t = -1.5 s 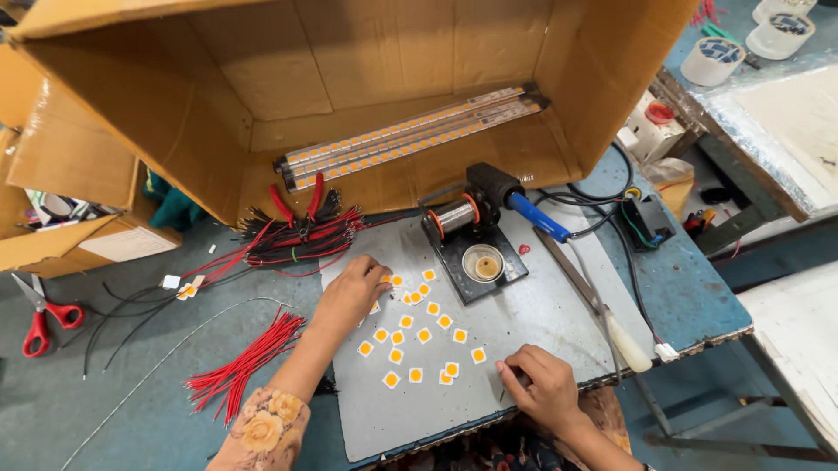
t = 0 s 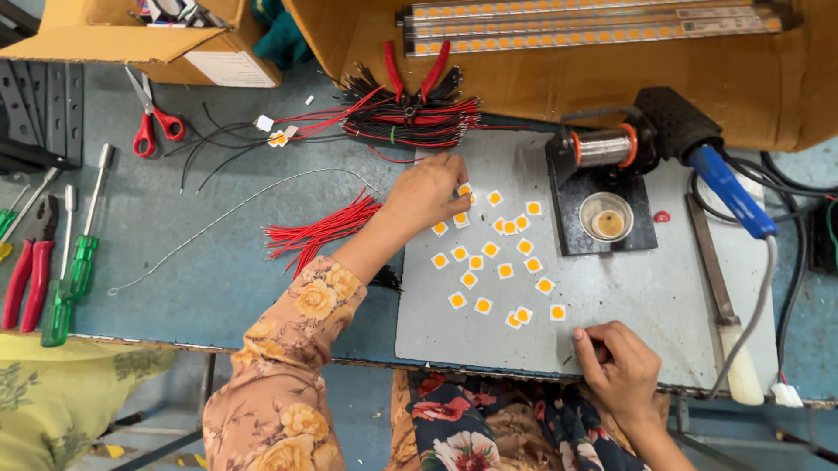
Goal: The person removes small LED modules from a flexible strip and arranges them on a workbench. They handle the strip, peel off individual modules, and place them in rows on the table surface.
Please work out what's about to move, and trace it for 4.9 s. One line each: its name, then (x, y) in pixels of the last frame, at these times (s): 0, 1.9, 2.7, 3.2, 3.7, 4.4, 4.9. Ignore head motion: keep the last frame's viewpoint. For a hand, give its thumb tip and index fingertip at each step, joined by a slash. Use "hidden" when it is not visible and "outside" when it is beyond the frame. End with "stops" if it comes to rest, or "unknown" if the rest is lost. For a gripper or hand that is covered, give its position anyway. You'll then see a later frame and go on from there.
left hand: (466, 197)/(457, 179) (492, 201)/(485, 174) outside outside (622, 333)/(659, 336) (555, 293)/(581, 283) (451, 246)/(456, 230)

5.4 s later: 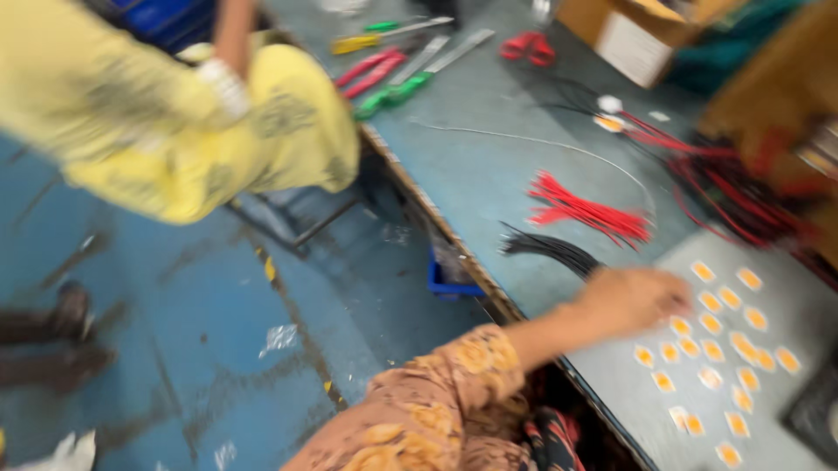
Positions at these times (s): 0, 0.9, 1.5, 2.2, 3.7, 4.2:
small white LED module with yellow center: (749, 352) (708, 339) (723, 315) (723, 315) (723, 315) (740, 310)
left hand: (688, 309)/(691, 298) (700, 343)/(716, 328) (696, 344)/(711, 328) (687, 334)/(691, 332) (744, 304)/(745, 303) (710, 297)/(732, 306)

